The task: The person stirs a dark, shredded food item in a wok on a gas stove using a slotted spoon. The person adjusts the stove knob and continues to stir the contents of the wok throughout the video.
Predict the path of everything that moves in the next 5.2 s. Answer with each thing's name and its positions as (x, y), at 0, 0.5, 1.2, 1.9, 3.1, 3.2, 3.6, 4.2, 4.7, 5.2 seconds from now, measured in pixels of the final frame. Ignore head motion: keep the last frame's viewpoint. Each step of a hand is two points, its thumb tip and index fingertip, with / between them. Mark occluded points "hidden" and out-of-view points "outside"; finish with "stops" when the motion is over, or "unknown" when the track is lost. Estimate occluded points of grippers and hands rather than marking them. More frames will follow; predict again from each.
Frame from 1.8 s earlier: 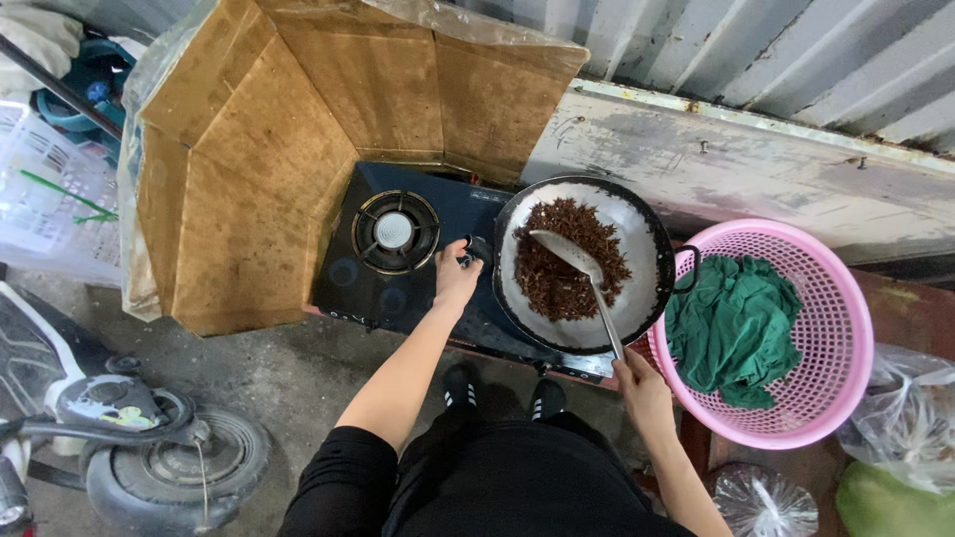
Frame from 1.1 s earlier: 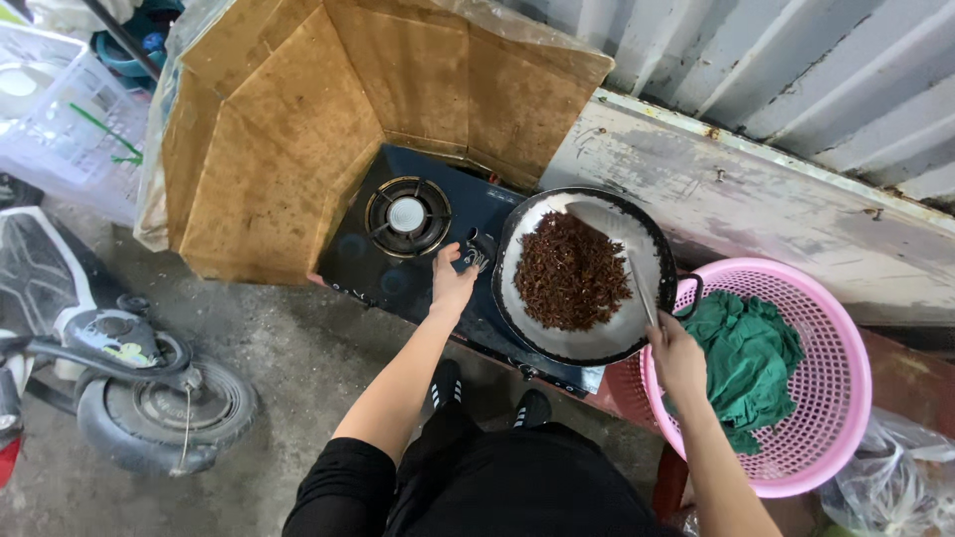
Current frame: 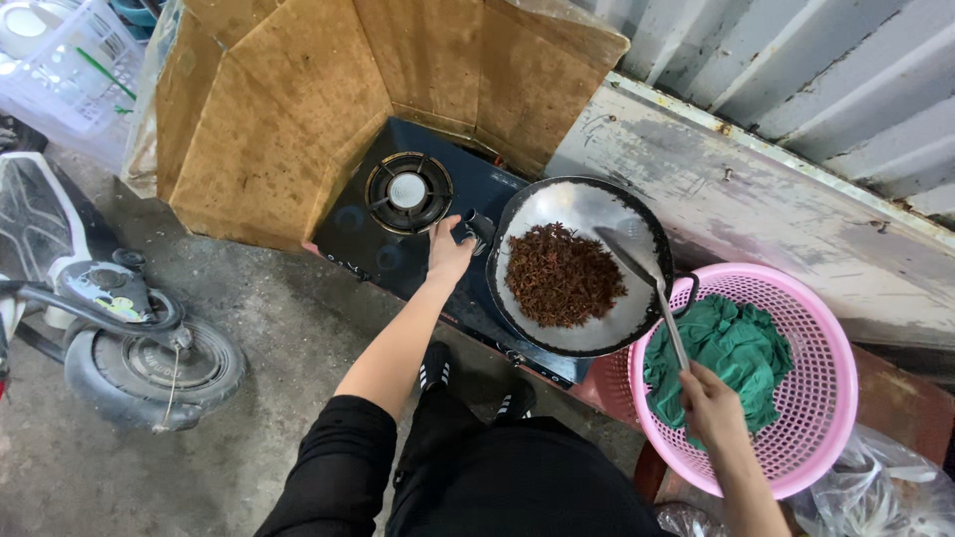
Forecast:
long metal slotted spoon: (661, 294) (624, 315) (583, 243) (604, 264) (602, 311) (594, 306) (592, 322) (559, 293) (582, 303) (606, 329)
pile of dark brown shredded food: (563, 276) (543, 267) (545, 253) (555, 260) (557, 245) (547, 242) (543, 242) (546, 238) (547, 245) (556, 253)
right hand: (681, 375)/(685, 365) (634, 399)/(635, 386) (586, 308)/(599, 291) (595, 316)/(608, 307) (592, 331)/(597, 327) (584, 342)/(583, 337) (572, 359)/(569, 352) (544, 350)/(555, 343) (570, 362)/(583, 356) (618, 389)/(624, 363)

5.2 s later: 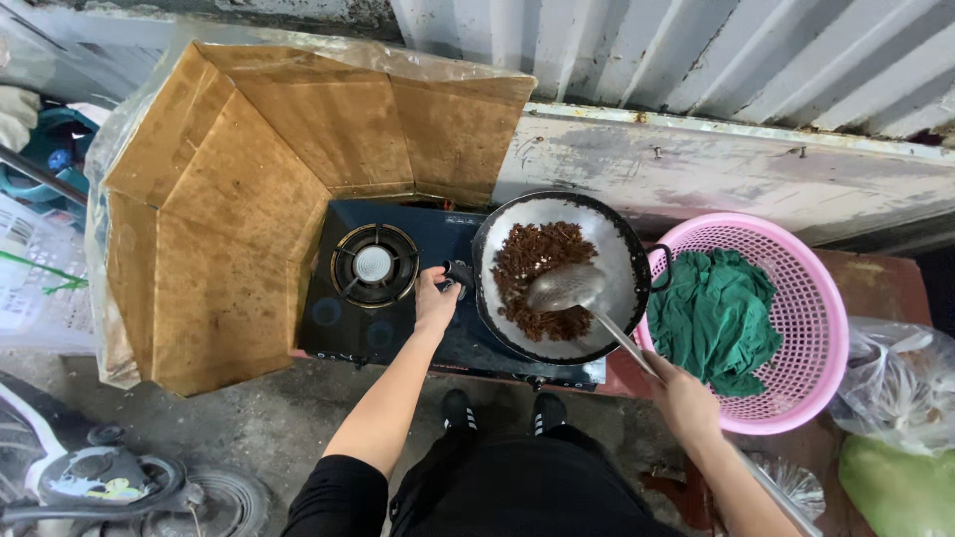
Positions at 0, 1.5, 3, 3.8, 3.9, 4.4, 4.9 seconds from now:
long metal slotted spoon: (613, 328) (588, 331) (614, 356) (609, 325) (619, 328) (576, 339) (570, 324)
pile of dark brown shredded food: (540, 276) (536, 272) (539, 272) (538, 279) (535, 278) (517, 277) (525, 275)
right hand: (648, 379)/(642, 353) (614, 396)/(618, 383) (655, 419)/(657, 386) (613, 352)/(606, 346) (625, 369)/(620, 360) (578, 378)/(576, 372) (573, 377)/(579, 371)

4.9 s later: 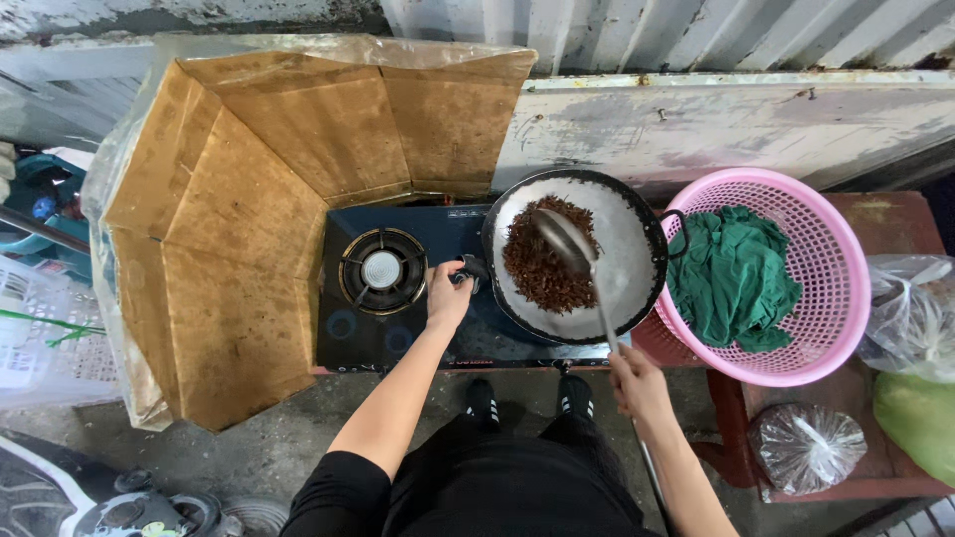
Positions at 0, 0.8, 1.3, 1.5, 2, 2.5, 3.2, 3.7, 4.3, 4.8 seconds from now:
long metal slotted spoon: (601, 301) (633, 264) (638, 268) (634, 264) (632, 282) (626, 252) (627, 272) (684, 306) (648, 296) (629, 306)
pile of dark brown shredded food: (548, 258) (571, 262) (576, 267) (575, 267) (575, 264) (586, 279) (588, 280) (583, 264) (574, 260) (571, 256)
left hand: (473, 281)/(463, 268) (480, 289)/(458, 277) (494, 286)/(471, 275) (494, 289)/(471, 280) (488, 300)/(466, 289) (486, 302)/(466, 292) (483, 302)/(464, 292) (487, 284)/(469, 269) (478, 287)/(465, 272) (488, 279)/(471, 264)
right hand: (613, 354)/(617, 347) (671, 317)/(671, 307) (675, 315)/(672, 303) (668, 306)/(665, 293) (671, 316)/(661, 298) (670, 294)/(664, 278) (655, 294)/(648, 278) (742, 337)/(734, 320) (692, 332)/(691, 317) (670, 350)/(666, 333)

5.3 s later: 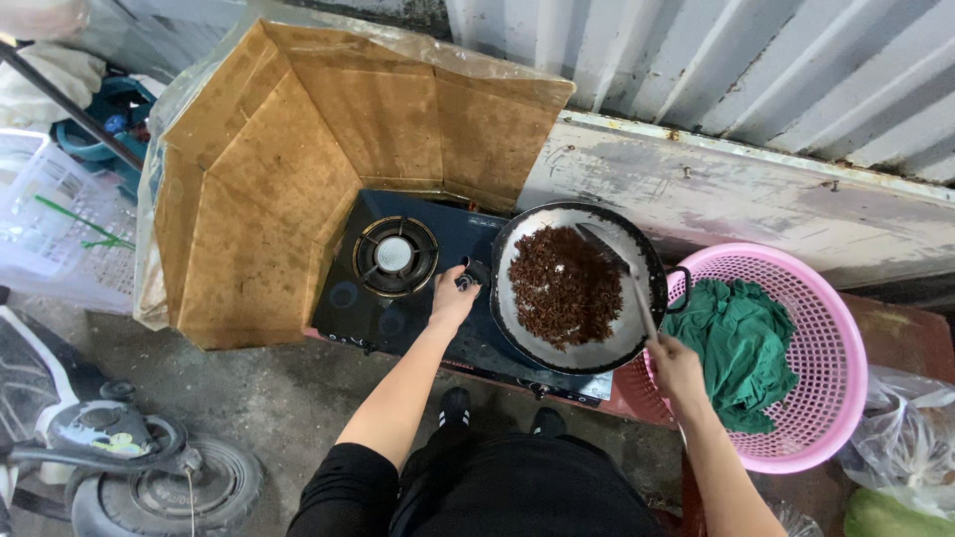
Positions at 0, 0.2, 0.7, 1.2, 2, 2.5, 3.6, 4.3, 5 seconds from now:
long metal slotted spoon: (639, 295) (625, 299) (619, 302) (606, 329) (637, 342) (608, 352) (577, 334) (648, 311) (619, 310)
pile of dark brown shredded food: (564, 285) (561, 288) (562, 306) (569, 311) (557, 281) (535, 277) (545, 278) (558, 281) (556, 301)
right hand: (641, 348)/(645, 343) (638, 350)/(643, 344) (656, 361)/(658, 347) (637, 364)/(631, 345) (631, 396)/(639, 388) (607, 379)/(605, 373) (572, 366)/(577, 364) (644, 339)/(653, 334) (649, 359)/(650, 350)

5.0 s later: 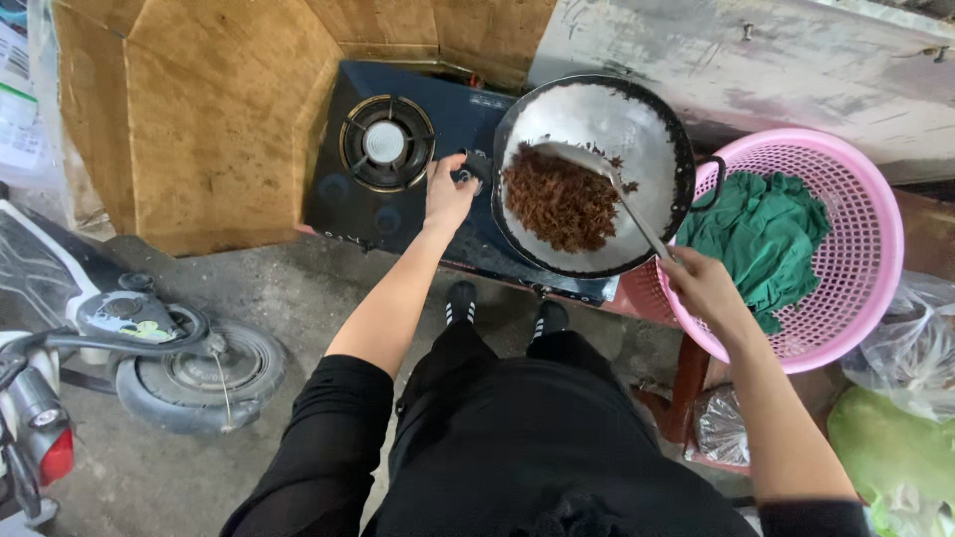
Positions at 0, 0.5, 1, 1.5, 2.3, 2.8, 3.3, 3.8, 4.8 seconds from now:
long metal slotted spoon: (633, 210) (614, 236) (587, 225) (605, 261) (636, 245) (652, 250) (651, 260) (600, 235) (620, 273)
pile of dark brown shredded food: (561, 200) (568, 173) (563, 173) (556, 164) (569, 187) (566, 188) (564, 185) (564, 198) (558, 181)
left hand: (476, 181)/(466, 162) (469, 181)/(463, 162) (442, 165)/(431, 158) (431, 185)/(419, 170) (467, 249)/(449, 238) (467, 256)/(448, 245) (458, 248)/(440, 239) (448, 246)/(432, 235) (454, 245)/(439, 233)
right hand: (659, 267)/(663, 255) (630, 299)/(637, 283) (586, 283)/(596, 273) (616, 329)/(630, 307) (647, 308)/(657, 292) (652, 267)/(648, 268) (653, 278)/(650, 292) (605, 242)/(591, 250) (627, 285)/(617, 296)

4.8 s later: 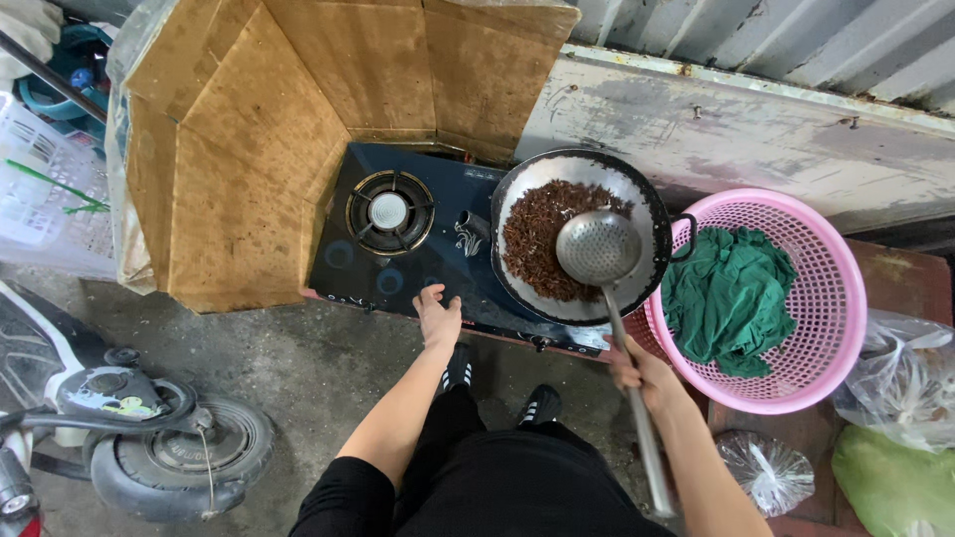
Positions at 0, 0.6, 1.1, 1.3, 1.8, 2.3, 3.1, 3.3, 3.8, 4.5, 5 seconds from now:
long metal slotted spoon: (616, 319) (584, 305) (622, 333) (598, 331) (594, 289) (586, 302) (580, 309) (597, 331) (586, 330) (577, 285) (589, 307)
pile of dark brown shredded food: (552, 239) (579, 241) (561, 231) (569, 224) (561, 240) (570, 231) (566, 228) (560, 227) (566, 224) (566, 238) (568, 238)
left hand: (458, 301)/(444, 291) (447, 299)/(433, 291) (446, 296)/(432, 289) (448, 297)/(434, 289) (458, 276)/(444, 266) (480, 246)/(462, 226) (475, 245)/(461, 223) stops
right hand: (624, 331)/(616, 341) (593, 315)/(586, 331) (632, 351)/(628, 365) (610, 343)/(607, 357) (600, 299)/(587, 308) (595, 314)/(592, 330) (586, 322)/(583, 334) (611, 349)/(607, 369) (595, 350)/(590, 364) (587, 287)/(581, 314) (594, 323)/(589, 335)

